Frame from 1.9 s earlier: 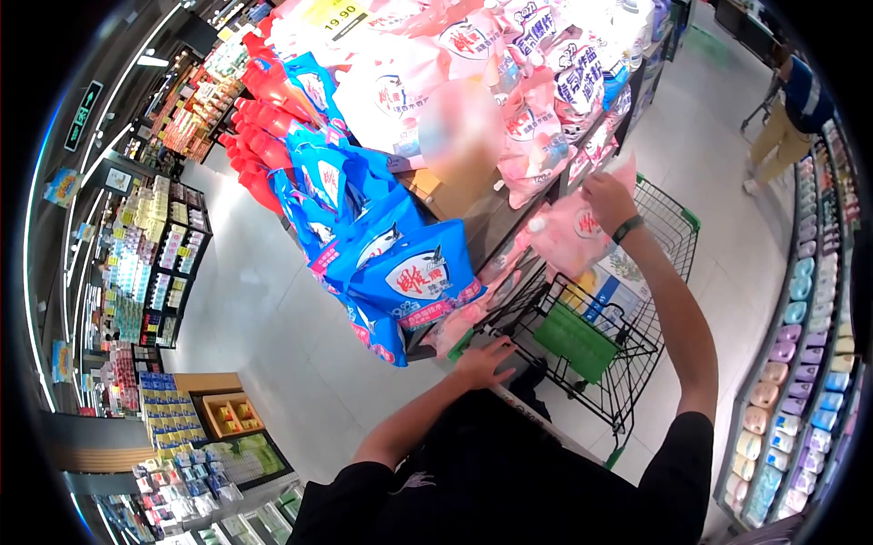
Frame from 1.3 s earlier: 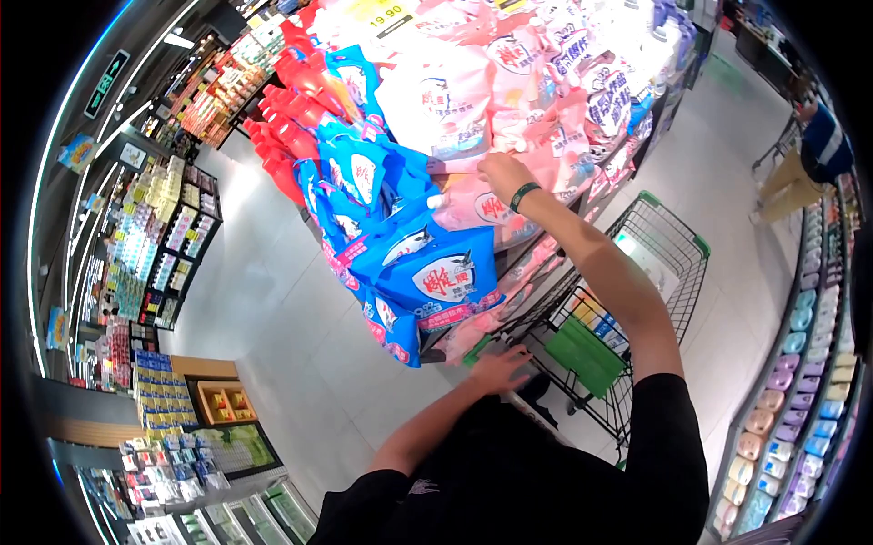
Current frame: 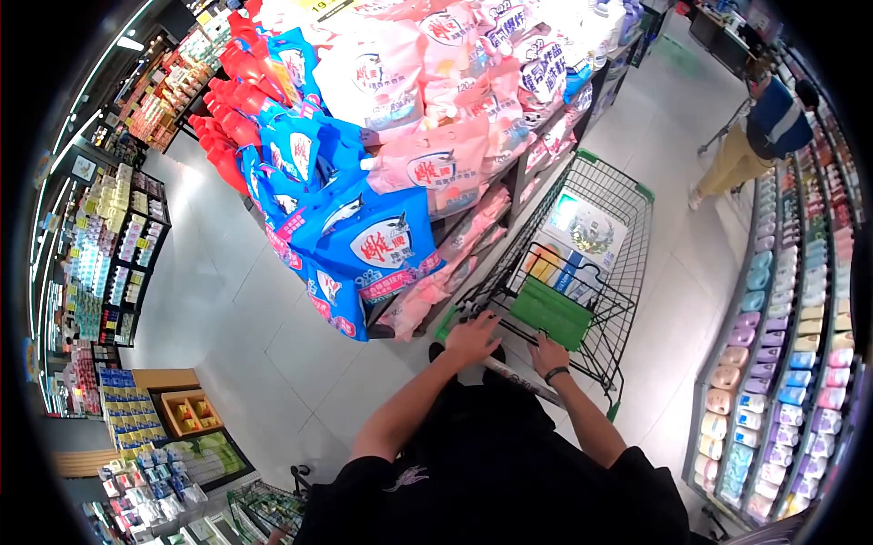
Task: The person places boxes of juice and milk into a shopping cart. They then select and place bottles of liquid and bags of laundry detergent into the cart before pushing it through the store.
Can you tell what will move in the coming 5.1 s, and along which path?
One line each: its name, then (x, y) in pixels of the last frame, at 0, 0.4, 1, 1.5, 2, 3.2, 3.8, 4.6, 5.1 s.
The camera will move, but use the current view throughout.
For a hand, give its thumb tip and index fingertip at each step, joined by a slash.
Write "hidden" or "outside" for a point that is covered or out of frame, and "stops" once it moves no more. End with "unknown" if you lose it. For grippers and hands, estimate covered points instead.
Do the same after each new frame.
black wire shopping cart with green trim: (563, 279) (574, 313) (556, 397) (557, 445) (536, 477) (469, 509) (455, 504) (426, 480) (379, 464)
left hand: (498, 342)/(497, 318) (507, 375)/(506, 352) (508, 460)/(501, 443) (514, 519)/(507, 507) outside/(513, 540) outside outside (451, 540)/(439, 534) (404, 524)/(392, 518)
right hand: (528, 346)/(536, 338) (540, 371)/(548, 363) (543, 443)/(546, 436) (546, 495)/(548, 486) (548, 520)/(547, 513) (522, 533)/(514, 521) (506, 526)/(502, 515) (506, 504)/(508, 491) (458, 492)/(460, 481)

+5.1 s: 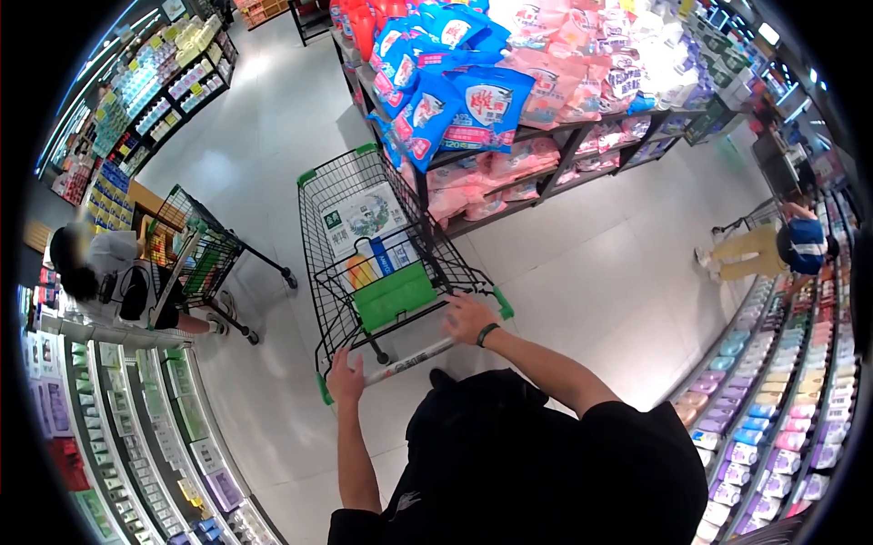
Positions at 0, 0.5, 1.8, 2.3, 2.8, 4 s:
black wire shopping cart with green trim: (381, 259) (342, 218) (282, 102) (280, 79) (280, 62) (290, 39)
left hand: (358, 358)/(348, 348) (319, 305)/(310, 299) (249, 150)/(247, 149) (251, 117)/(250, 118) (255, 91)/(253, 93) (267, 57)/(267, 58)
right hand: (446, 323)/(451, 317) (403, 272)/(407, 270) (305, 125)/(310, 127) (298, 95)/(304, 97) (296, 73)/(301, 74) (295, 51)/(300, 53)

